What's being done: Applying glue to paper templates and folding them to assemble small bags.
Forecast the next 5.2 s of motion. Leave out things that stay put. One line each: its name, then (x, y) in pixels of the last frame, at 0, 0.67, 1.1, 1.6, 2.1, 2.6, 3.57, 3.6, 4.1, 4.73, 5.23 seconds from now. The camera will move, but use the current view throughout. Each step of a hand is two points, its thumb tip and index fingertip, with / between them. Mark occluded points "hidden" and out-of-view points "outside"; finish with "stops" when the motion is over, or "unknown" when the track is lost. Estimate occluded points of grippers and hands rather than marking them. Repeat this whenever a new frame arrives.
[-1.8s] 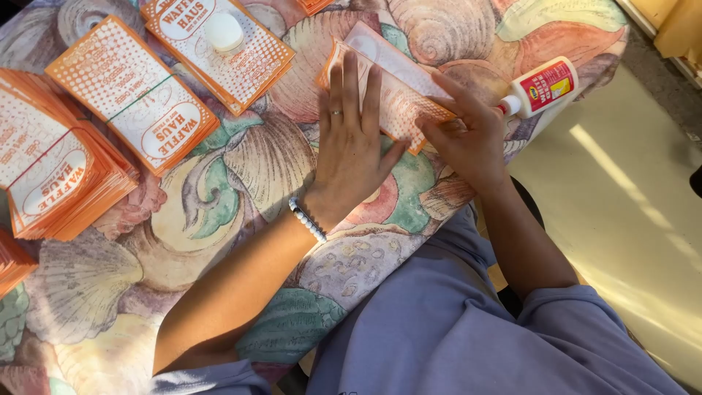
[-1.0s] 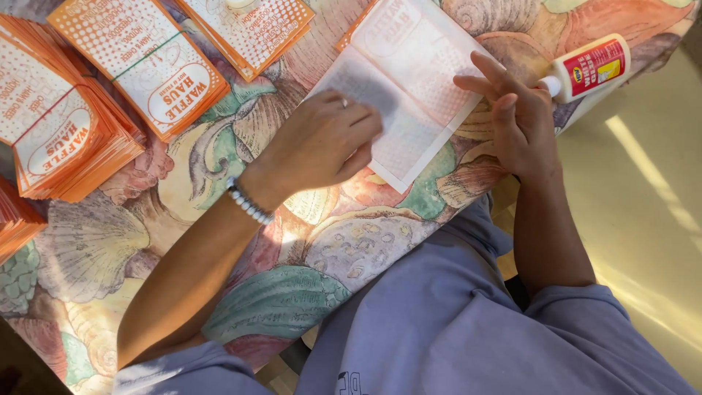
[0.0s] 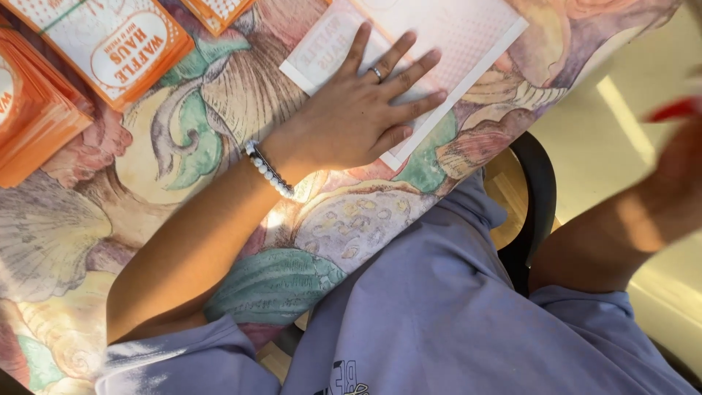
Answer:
white glue bottle with red label and nozzle: (689, 101) (461, 162) (472, 157) (465, 159) (491, 140) (532, 106) (524, 115) (523, 117) (514, 123) (488, 140) (543, 101)
left hand: (418, 131)/(446, 92) (390, 161)/(434, 113) (388, 160)/(434, 112) (388, 157)/(435, 111) (391, 155)/(435, 111) (389, 157)/(435, 110) (388, 159)/(434, 110) (389, 159)/(434, 109) (391, 155)/(434, 103) (392, 154)/(433, 107) (390, 160)/(434, 107)
right hand: (638, 66)/(644, 42) (420, 162)/(460, 139) (433, 151)/(465, 133) (430, 153)/(464, 134) (451, 128)/(488, 116) (504, 95)/(576, 96) (499, 103)/(562, 101) (492, 108)/(554, 107) (486, 113)/(545, 114) (463, 127)/(505, 121) (515, 94)/(578, 95)

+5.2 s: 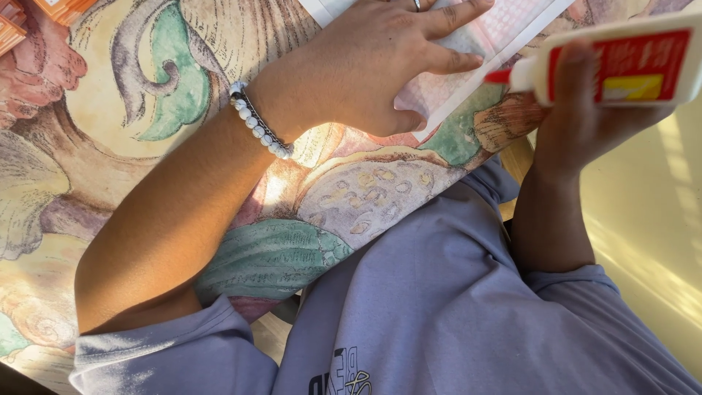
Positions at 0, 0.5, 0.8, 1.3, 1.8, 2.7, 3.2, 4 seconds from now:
white glue bottle with red label and nozzle: (609, 68) (617, 63) (659, 55) (678, 87) (515, 165) (488, 189) (495, 187) (531, 164)
orange and white Waffle Haus paper bag template: (450, 13) (450, 13) (394, 60) (394, 64) (389, 78) (391, 95) stops
left hand: (414, 126)/(478, 63) (411, 126)/(477, 64) (449, 141)/(469, 64) (439, 100)/(446, 20) (405, 174)/(443, 121) (390, 179)/(435, 128) (394, 182)/(438, 126) (389, 185)/(437, 125)
right hand: (574, 55)/(654, 63) (588, 38)/(664, 47) (682, 27)/outside (656, 67)/(692, 70) (471, 155)/(501, 139) (463, 164)/(498, 152) (471, 159)/(495, 150) (517, 129)/(553, 140)

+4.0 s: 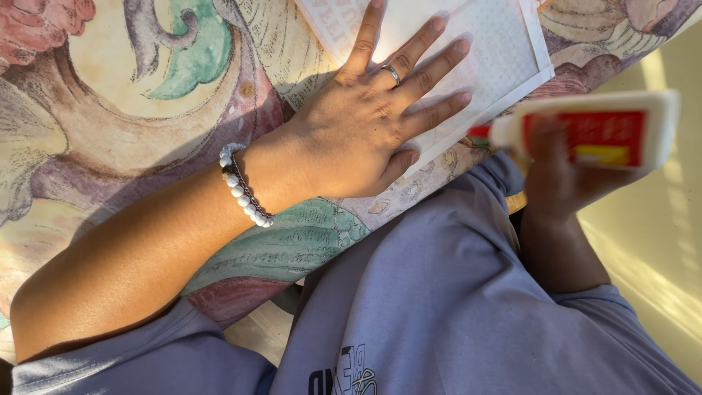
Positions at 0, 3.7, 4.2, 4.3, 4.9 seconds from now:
white glue bottle with red label and nozzle: (581, 132) outside stops
orange and white Waffle Haus paper bag template: (428, 60) (389, 39) (393, 40) (395, 45) (417, 78)
left hand: (415, 160)/(470, 97) (358, 124)/(404, 106) (368, 130)/(405, 113) (373, 130)/(404, 114) outside/(344, 10)

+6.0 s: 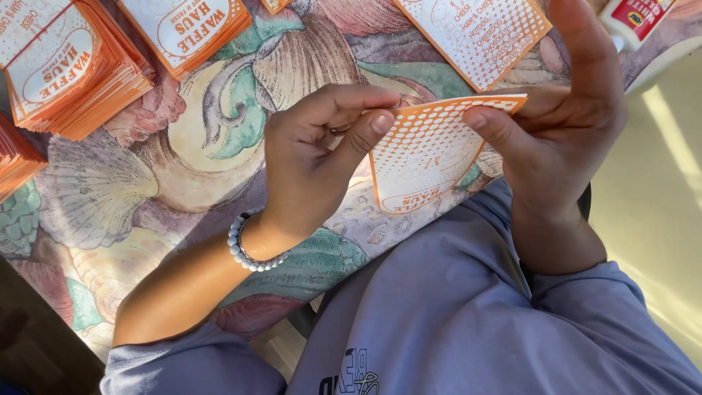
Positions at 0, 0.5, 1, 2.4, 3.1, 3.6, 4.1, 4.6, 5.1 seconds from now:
orange and white Waffle Haus paper bag template: (433, 148) (439, 153) (445, 148) (450, 121) (444, 119) (455, 169) (442, 172) (457, 162) (575, 72)
left hand: (387, 118)/(390, 98) (390, 122)/(392, 111) (397, 139)/(398, 130) (372, 102)/(370, 96) (368, 102)/(369, 99) (394, 224)/(406, 167) (395, 230)/(405, 169) (398, 230)/(417, 177) (438, 209)/(456, 164)
right hand: (467, 107)/(570, 5) (476, 116)/(515, 61) (435, 152)/(466, 57) (522, 84)/(605, 10) (547, 70)/(627, 9) (502, 106)/(498, 97) (458, 131)/(436, 129) (568, 143)/(580, 100) (625, 74)/outside

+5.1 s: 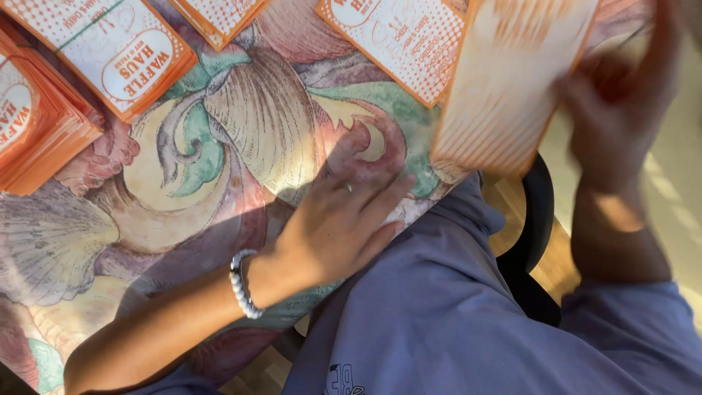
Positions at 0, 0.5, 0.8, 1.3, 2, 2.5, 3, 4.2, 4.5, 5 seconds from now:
white glue bottle with red label and nozzle: (557, 20) (557, 20) (557, 20) (557, 20) (557, 20) (555, 12) outside (454, 152) stops
orange and white Waffle Haus paper bag template: (513, 77) outside outside outside outside outside outside hidden hidden hidden
orange and white Waffle Haus paper bag template: (397, 33) (397, 33) (402, 11) (415, 13) (413, 32) (414, 39) (416, 45) (400, 70) stops
left hand: (401, 221)/(411, 176) (385, 46)/outside (390, 50)/outside (393, 50)/outside (355, 115)/(351, 99) (390, 109)/(408, 53) (387, 117)/(406, 62) (382, 159)/(408, 92) stops
right hand: (558, 75)/(620, 18) outside (444, 46)/outside (468, 9)/(473, 8) (440, 104)/(422, 49) (539, 3)/outside outside (418, 143)/(441, 133) (421, 145)/(453, 137) (424, 147)/(452, 131)

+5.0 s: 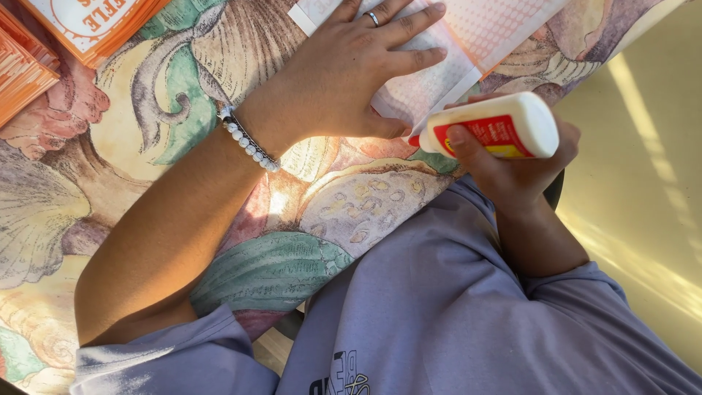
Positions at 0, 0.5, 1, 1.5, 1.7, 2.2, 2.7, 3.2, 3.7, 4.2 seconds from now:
white glue bottle with red label and nozzle: (490, 129) (526, 102) (536, 94) (584, 68) (547, 96) (543, 104) (610, 92) (590, 79) (457, 166) (470, 163)
orange and white Waffle Haus paper bag template: (441, 27) (441, 27) (441, 27) (441, 27) (441, 27) (441, 27) (386, 56) (347, 73) (344, 95) (341, 102)
left hand: (402, 132)/(440, 53) (404, 129)/(440, 53) (406, 127)/(441, 52) (407, 128)/(443, 50) (407, 127)/(443, 50) (405, 132)/(442, 54) (424, 125)/(429, 51) (414, 111)/(433, 57) (378, 169)/(400, 119) (374, 169)/(397, 117)
right hand: (456, 120)/(489, 103) (501, 94)/(584, 96) (518, 90)/(587, 96) (567, 54)/(605, 62) (538, 76)/(575, 81) (525, 92)/(566, 92) (612, 76)/(650, 75) (580, 69)/(619, 67) (433, 159)/(460, 142) (456, 146)/(477, 134)

